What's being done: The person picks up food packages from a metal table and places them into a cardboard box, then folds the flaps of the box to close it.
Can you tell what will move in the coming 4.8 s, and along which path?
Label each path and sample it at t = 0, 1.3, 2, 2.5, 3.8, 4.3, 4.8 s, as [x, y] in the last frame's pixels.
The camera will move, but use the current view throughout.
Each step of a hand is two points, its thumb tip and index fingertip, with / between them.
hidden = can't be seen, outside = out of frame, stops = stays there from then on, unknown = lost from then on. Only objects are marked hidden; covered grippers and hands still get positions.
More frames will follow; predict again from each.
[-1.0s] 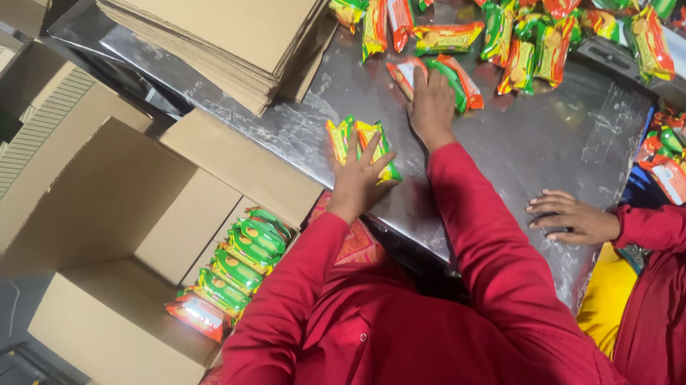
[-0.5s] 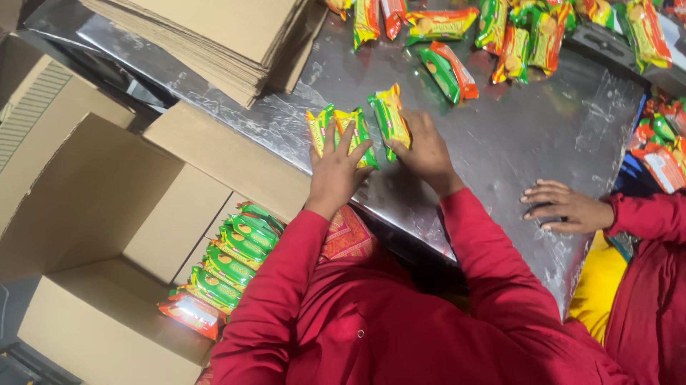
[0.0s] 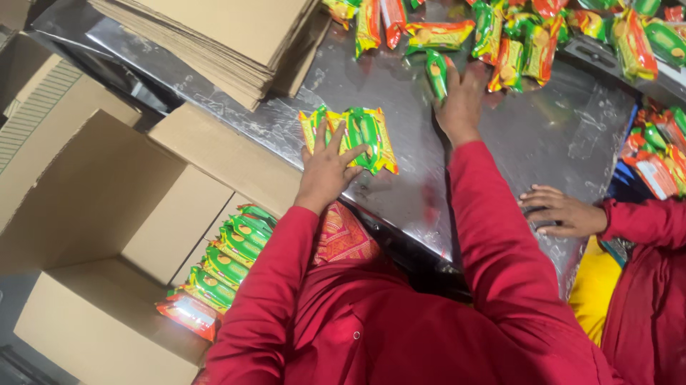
row of green and yellow snack packets: [343, 137] [369, 137] [364, 142] [352, 139] [367, 143] [361, 143] [314, 163]
green, yellow and orange snack packet: [370, 139] [376, 140] [369, 143] [372, 141] [371, 145] [363, 143] [309, 167]
green and orange snack packet: [442, 77] [421, 127] [397, 139] [439, 117] [409, 142] hidden hidden
left hand: [361, 172]/[366, 147] [367, 184]/[365, 130] [356, 180]/[360, 112] [361, 174]/[361, 116] [357, 176]/[361, 120] [363, 181]/[357, 119] [323, 202]/[299, 145]
right hand: [435, 96]/[452, 63] [418, 154]/[434, 105] [396, 169]/[382, 109] [416, 145]/[436, 85] [409, 148]/[432, 105] [388, 181]/[386, 118] [343, 189]/[332, 136]

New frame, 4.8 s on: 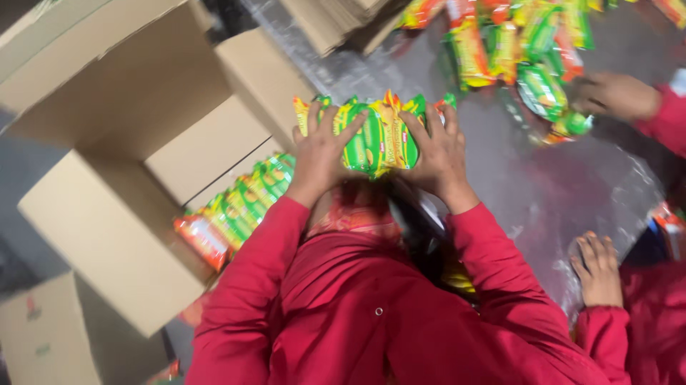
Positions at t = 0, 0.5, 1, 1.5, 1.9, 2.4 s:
row of green and yellow snack packets: [373, 135] [246, 222] [249, 223] [259, 207] stops
left hand: [368, 176]/[366, 112] [270, 257]/[232, 214] [254, 227]/[233, 203] [262, 225]/[238, 195] [259, 220]/[235, 190] [260, 220]/[236, 188]
right hand: [391, 170]/[402, 113] [288, 240]/[255, 198] [270, 213]/[246, 198] [292, 82]/[285, 34] [343, 45]/outside [353, 37]/[344, 20]

